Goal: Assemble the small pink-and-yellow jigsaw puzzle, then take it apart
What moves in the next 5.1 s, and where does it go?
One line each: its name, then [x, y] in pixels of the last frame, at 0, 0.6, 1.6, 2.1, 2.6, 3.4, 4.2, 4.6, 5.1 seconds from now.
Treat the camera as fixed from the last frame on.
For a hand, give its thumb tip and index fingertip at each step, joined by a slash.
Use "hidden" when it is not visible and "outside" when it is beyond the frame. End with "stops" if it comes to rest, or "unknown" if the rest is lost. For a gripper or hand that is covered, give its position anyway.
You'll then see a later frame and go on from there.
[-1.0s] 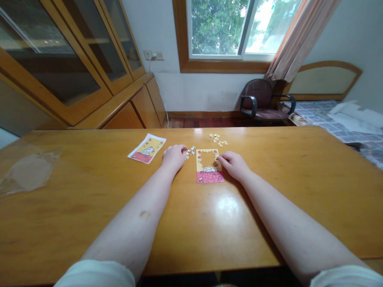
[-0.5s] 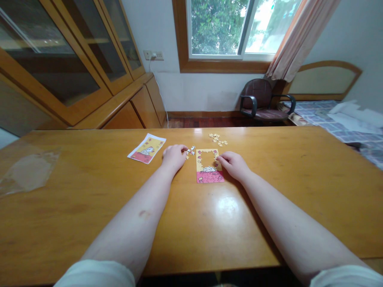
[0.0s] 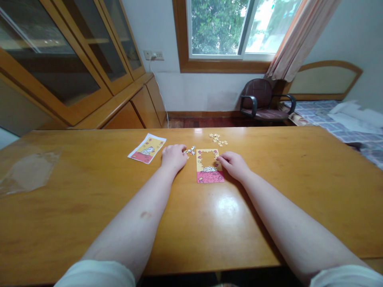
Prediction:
small white-and-yellow jigsaw piece: hidden [183, 149] [206, 165] [211, 165] stops
left hand: [183, 153]/[186, 149] [181, 151]/[185, 146] [207, 167]/[205, 163] [203, 159]/[205, 160] [196, 153]/[201, 153] [203, 175]/[204, 163] [204, 174]/[205, 167] stops
right hand: [218, 158]/[219, 164] [218, 158]/[219, 164] [208, 168]/[207, 168] [214, 165]/[214, 168] [222, 159]/[221, 162] [217, 166]/[215, 165] [214, 166]/[213, 166] [217, 164]/[213, 165] [218, 163]/[215, 164]

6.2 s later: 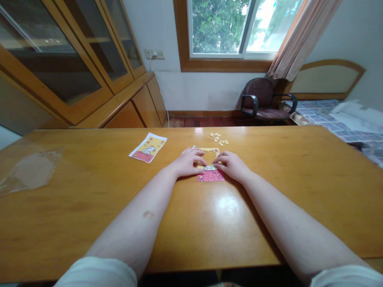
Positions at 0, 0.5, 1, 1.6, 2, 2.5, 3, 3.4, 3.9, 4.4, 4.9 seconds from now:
small yellow-and-white jigsaw piece: hidden hidden [185, 156] [188, 157] [189, 157] [191, 158] [192, 159] stops
left hand: [205, 173]/[206, 167] [205, 172]/[207, 161] [179, 145]/[182, 140] [186, 152]/[181, 154] [184, 157]/[184, 156] [190, 160]/[191, 157] [192, 162]/[190, 160] [194, 161]/[192, 159] [192, 165]/[191, 163] [193, 164]/[194, 160] [194, 162]/[192, 160]

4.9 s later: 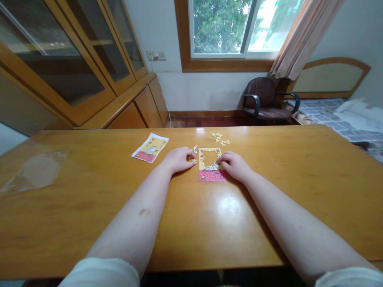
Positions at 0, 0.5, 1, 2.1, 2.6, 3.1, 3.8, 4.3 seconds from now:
small yellow-and-white jigsaw piece: [194, 161] [197, 161] [203, 165] stops
left hand: [195, 162]/[194, 160] [198, 163]/[197, 160] [204, 171]/[203, 163] [204, 173]/[204, 163] [204, 173]/[204, 164] [204, 169]/[202, 165] [192, 150]/[193, 151] [192, 153]/[195, 150]
right hand: [223, 162]/[217, 164] [223, 162]/[217, 164] [215, 169]/[209, 167] [211, 171]/[206, 166] [210, 171]/[206, 166] [210, 171]/[206, 167] [216, 160]/[214, 156] [215, 161]/[214, 155]

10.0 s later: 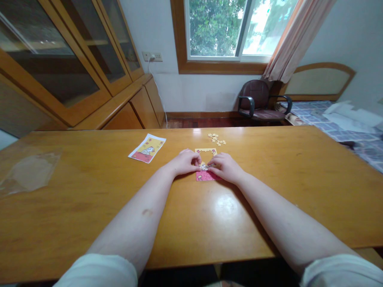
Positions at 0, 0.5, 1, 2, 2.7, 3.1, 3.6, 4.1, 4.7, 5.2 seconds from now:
small black-and-white jigsaw piece: hidden hidden hidden hidden [191, 158] [192, 157] [199, 162] [203, 163] [206, 163] [208, 163]
left hand: [201, 169]/[199, 166] [202, 173]/[200, 164] [202, 173]/[200, 164] [201, 174]/[200, 164] [193, 158]/[193, 155] [193, 157]/[193, 156] [199, 160]/[201, 160] [199, 159]/[201, 158] [198, 161]/[199, 154] [198, 161]/[199, 154]
right hand: [208, 169]/[207, 167] [204, 178]/[200, 167] [207, 172]/[206, 167] [207, 172]/[206, 166] [210, 165]/[207, 162] [210, 164]/[208, 163] [209, 165]/[207, 164] [203, 179]/[200, 169] [203, 177]/[203, 170] [206, 170]/[207, 168]

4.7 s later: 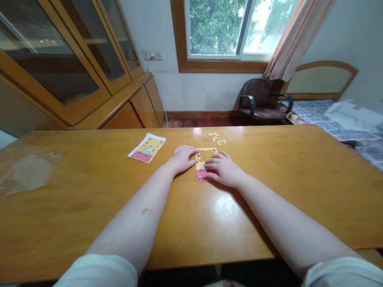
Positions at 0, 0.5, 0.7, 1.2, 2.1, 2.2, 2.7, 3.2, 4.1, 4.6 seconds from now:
right hand: [204, 176]/[203, 170] [207, 170]/[207, 167] [207, 170]/[207, 165] [207, 169]/[208, 165] [209, 166]/[209, 161] [209, 167]/[208, 160] [208, 167]/[208, 160] [209, 164]/[208, 159] stops

